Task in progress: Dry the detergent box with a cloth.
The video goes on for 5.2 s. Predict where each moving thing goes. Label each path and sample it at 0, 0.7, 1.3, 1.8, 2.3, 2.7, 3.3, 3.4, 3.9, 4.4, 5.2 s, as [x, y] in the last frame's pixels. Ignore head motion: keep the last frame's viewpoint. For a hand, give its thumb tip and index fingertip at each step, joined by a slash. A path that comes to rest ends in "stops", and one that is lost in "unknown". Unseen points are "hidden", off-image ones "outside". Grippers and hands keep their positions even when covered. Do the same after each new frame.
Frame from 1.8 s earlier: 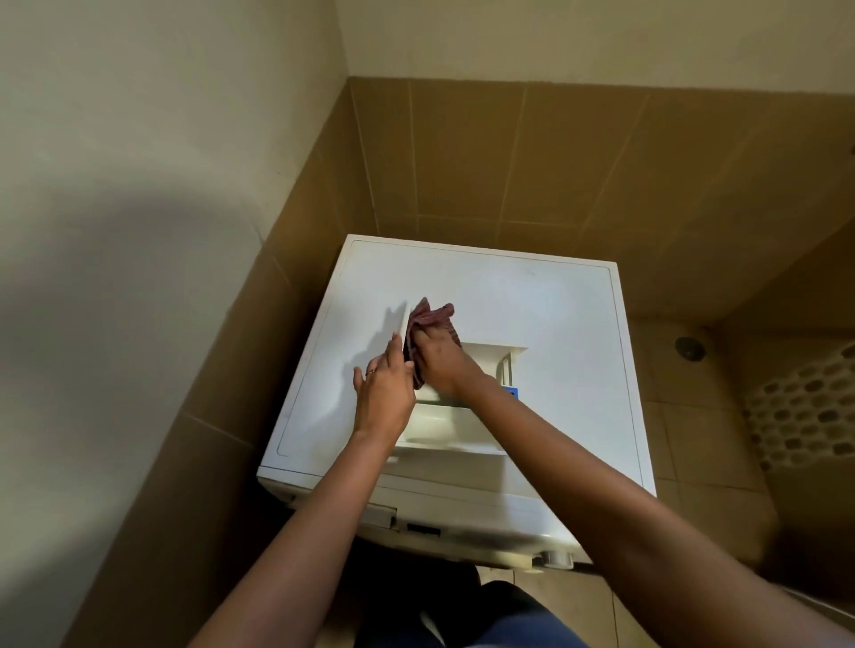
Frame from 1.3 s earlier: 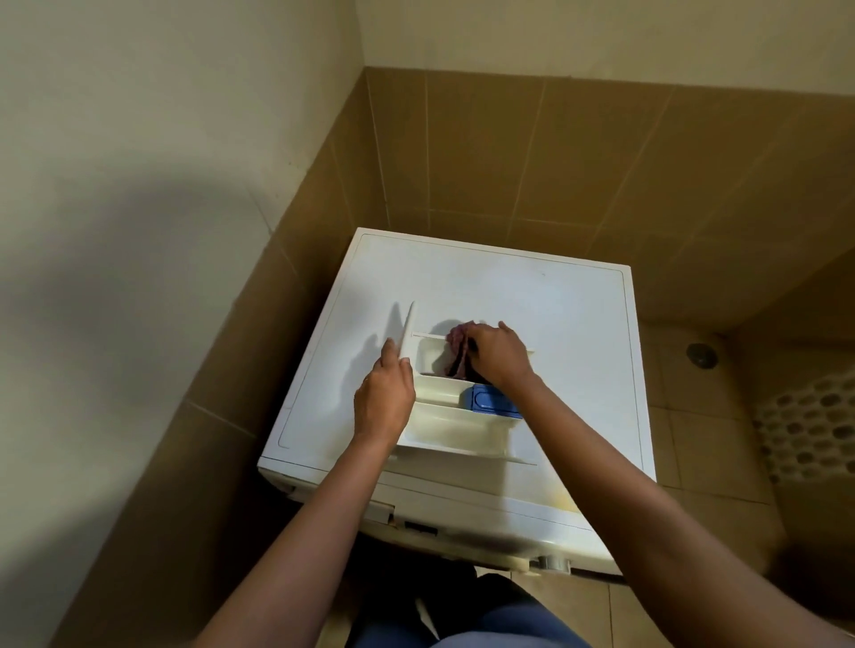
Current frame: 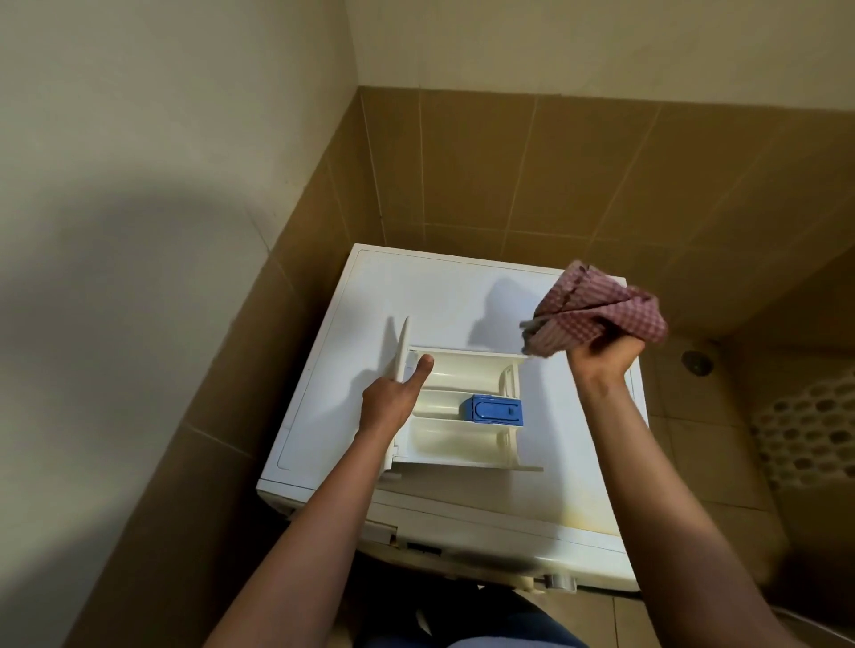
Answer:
white plastic detergent drawer: [456, 408] [456, 406] [458, 407] [460, 391] [463, 367] [468, 361] [466, 357] [465, 359] [461, 363] [467, 357] [467, 356]
red checkered cloth: [590, 311] [464, 359] [490, 361] [507, 335] [517, 331] [580, 321] [554, 288] [523, 324] [519, 329] [531, 355] [568, 346]
left hand: [430, 357]/[405, 400] [408, 353]/[405, 401] [407, 351]/[401, 401] [403, 295]/[429, 346] [441, 311]/[433, 333] [430, 321]/[433, 339] [439, 317]/[444, 338] [432, 306]/[444, 340] [434, 299]/[443, 331] [432, 303]/[432, 337] [433, 302]/[431, 335]
right hand: [626, 304]/[602, 284] [442, 351]/[448, 342] [475, 353]/[474, 349] [492, 342]/[492, 330] [522, 338]/[517, 323] [618, 287]/[603, 283] [563, 260]/[530, 261] [477, 308]/[461, 319] [441, 354]/[426, 324] [518, 329]/[519, 301] [589, 324]/[567, 278]

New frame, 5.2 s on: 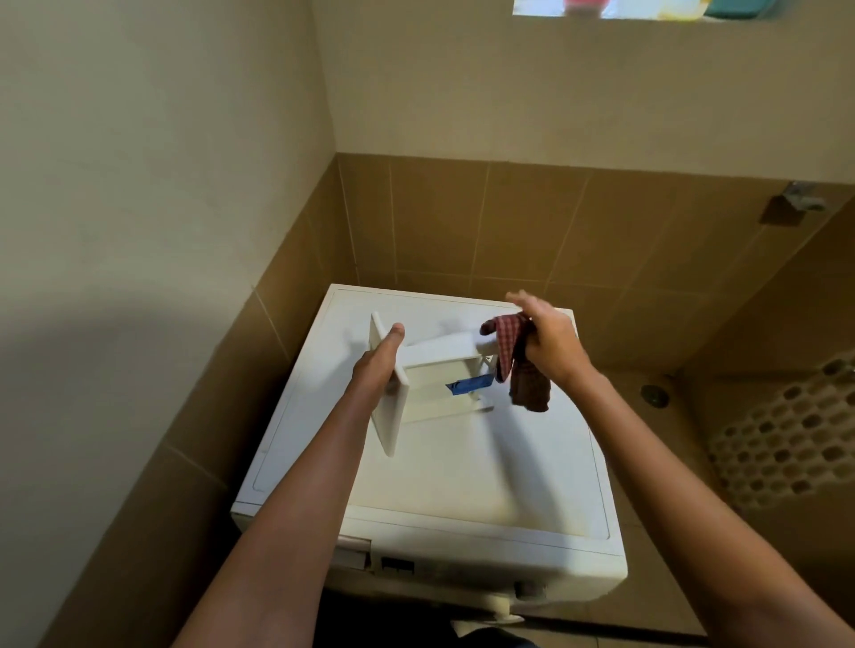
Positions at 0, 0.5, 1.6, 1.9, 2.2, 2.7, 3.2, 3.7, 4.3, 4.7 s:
white plastic detergent drawer: [433, 370] [431, 374] [429, 373] [428, 372] [429, 376] [438, 374] [442, 366] [441, 399] [440, 405] [434, 404]
red checkered cloth: [517, 355] [460, 345] [443, 347] [495, 347] [479, 348] [509, 356] [511, 363] [510, 430] [527, 421] [448, 374]
left hand: [401, 322]/[400, 354] [394, 316]/[406, 352] [396, 321]/[399, 360] [399, 325]/[401, 358] [397, 324]/[405, 357] [407, 327]/[408, 359] [369, 309]/[407, 338] [399, 380]/[404, 396] [391, 374]/[389, 403] [386, 349]/[387, 385]
right hand: [532, 336]/[512, 298] [407, 339]/[405, 325] [430, 357]/[426, 346] [495, 332]/[489, 336] [423, 346]/[417, 340] [494, 330]/[498, 343] [506, 357]/[514, 342] [514, 440]/[513, 418] [523, 410]/[527, 400] [441, 387]/[447, 370]

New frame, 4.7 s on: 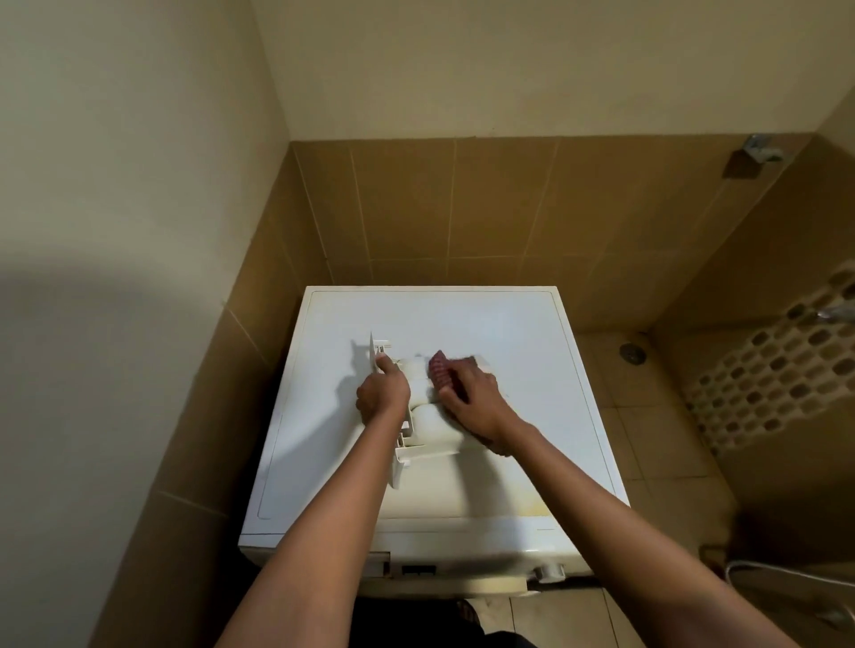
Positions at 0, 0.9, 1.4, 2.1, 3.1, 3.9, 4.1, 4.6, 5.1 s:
red checkered cloth: [448, 374] [463, 372] [463, 378] [470, 372] [423, 373] [490, 413] [495, 406] [456, 397] [412, 364]
right hand: [442, 389]/[445, 370] [458, 360]/[464, 344] [465, 344]/[464, 351] [469, 340]/[475, 348] [420, 398]/[415, 372] [496, 422]/[501, 398] [505, 404]/[507, 392] [462, 385]/[462, 370] [405, 360]/[400, 347]

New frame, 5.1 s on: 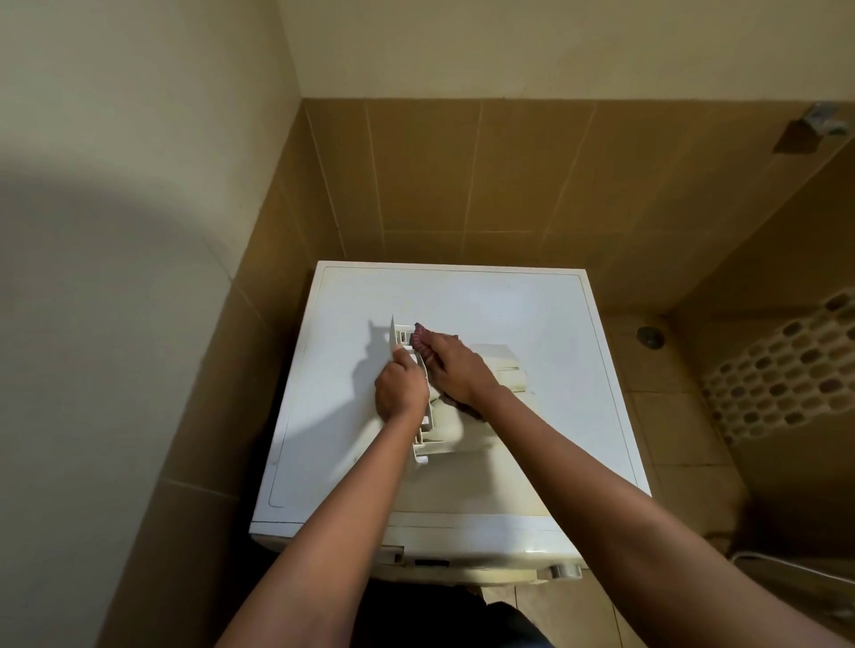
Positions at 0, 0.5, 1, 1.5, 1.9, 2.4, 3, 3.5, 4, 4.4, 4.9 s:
red checkered cloth: [432, 353] [448, 392] [464, 391] [420, 363] [429, 402] [467, 353] [405, 345] [428, 413] [490, 420] [456, 382] [463, 367]
left hand: [395, 346]/[403, 370] [393, 348]/[399, 372] [394, 362]/[410, 381] [393, 361]/[406, 373] [393, 362]/[409, 375] [393, 358]/[415, 371] [392, 360]/[406, 368] [394, 358]/[414, 372] [405, 362]/[406, 367] stops
right hand: [424, 348]/[418, 333] [457, 424]/[448, 403] [465, 369]/[461, 347] [436, 405]/[417, 374] [442, 431]/[420, 404] [457, 325]/[458, 318] [420, 357]/[410, 341] [434, 437]/[428, 423] [484, 436]/[488, 408] [453, 419]/[443, 387] [453, 368]/[446, 355]

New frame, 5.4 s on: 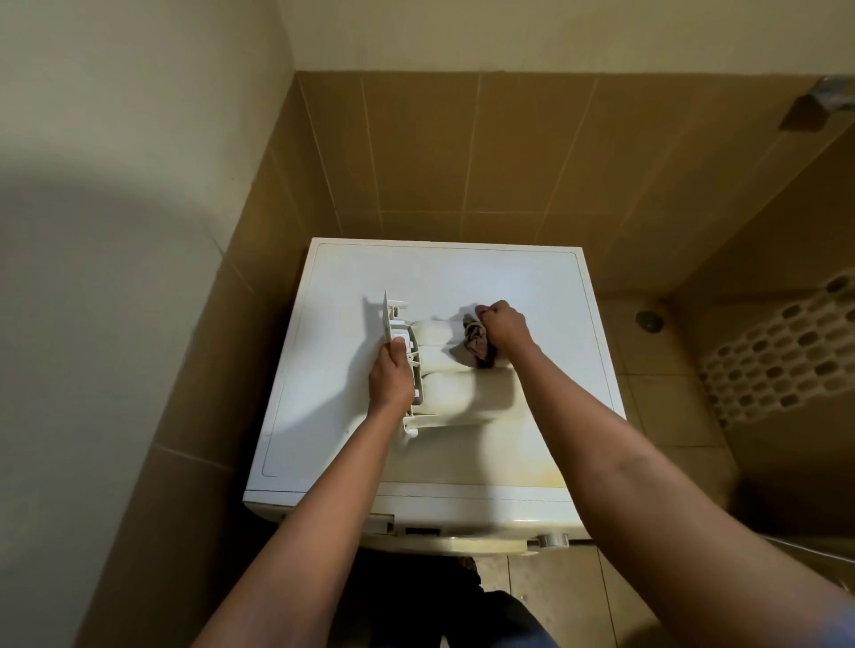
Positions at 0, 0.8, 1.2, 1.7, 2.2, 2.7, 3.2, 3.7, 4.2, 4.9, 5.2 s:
white plastic detergent drawer: [452, 367] [454, 370] [452, 376] [457, 380] [457, 384] [457, 385] [466, 353] [461, 361] [432, 366] stops
red checkered cloth: [478, 339] [439, 374] [519, 381] [538, 379] [541, 369] [545, 306] [575, 238] [432, 263] [405, 325] [385, 378] [392, 421]
left hand: [394, 340]/[398, 348] [395, 336]/[400, 345] [404, 336]/[410, 362] [424, 340]/[422, 361] [398, 359]/[401, 335] [438, 341]/[408, 348] [435, 283]/[428, 302] [412, 287]/[417, 289] [362, 302]/[393, 315] [380, 305]/[407, 330] [372, 303]/[384, 322]
right hand: [483, 307]/[489, 316] [441, 414]/[433, 381] [527, 394]/[525, 377] [536, 358]/[539, 350] [525, 347]/[521, 350] [546, 304]/[531, 293] [577, 228]/[586, 203] [431, 278]/[433, 248] [394, 342]/[401, 337] [383, 401]/[405, 402] [400, 445]/[384, 418]

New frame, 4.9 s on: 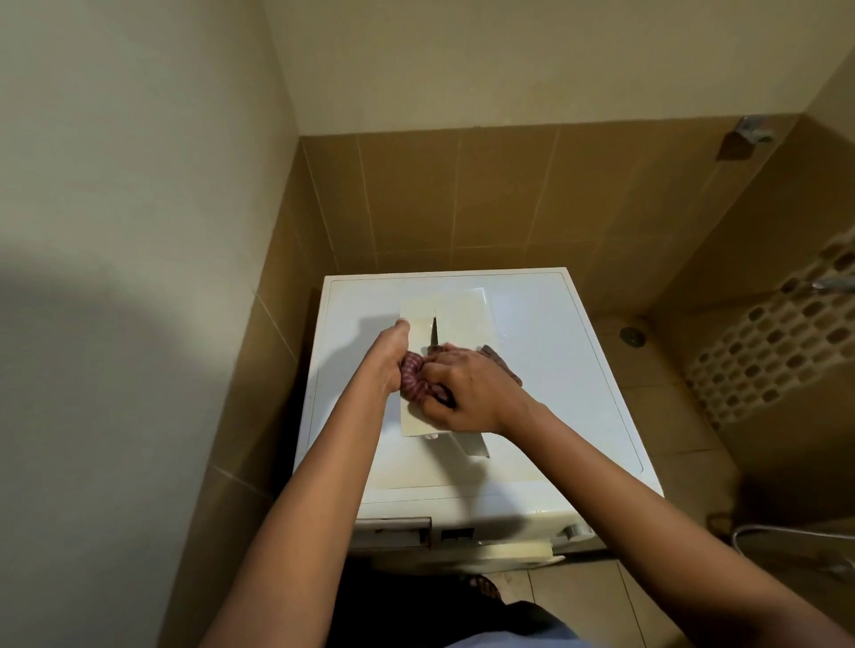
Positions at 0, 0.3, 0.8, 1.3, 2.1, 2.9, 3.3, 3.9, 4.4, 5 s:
white plastic detergent drawer: [449, 371] [449, 372] [456, 377] [464, 369] [465, 354] [466, 340] [474, 335] [476, 333] [482, 331] [480, 326]
red checkered cloth: [425, 375] [435, 411] [470, 331] [457, 314] [459, 291] [503, 327] [427, 301] [487, 356] [524, 355] [584, 333]
left hand: [406, 321]/[431, 341] [399, 320]/[407, 338] [415, 312]/[397, 320] [414, 312]/[403, 323] [405, 307]/[394, 311] [413, 316]/[421, 321] [418, 312]/[441, 305] [424, 326]/[441, 315] [418, 281]/[387, 265] [467, 293]/[453, 274]
right hand: [425, 396]/[444, 394] [446, 430]/[427, 411] [473, 346]/[468, 318] [465, 331]/[458, 302] [464, 298]/[461, 275] [506, 330]/[504, 301] [414, 308]/[411, 283] [489, 391]/[486, 350] [538, 367]/[519, 347] [561, 341]/[561, 312]

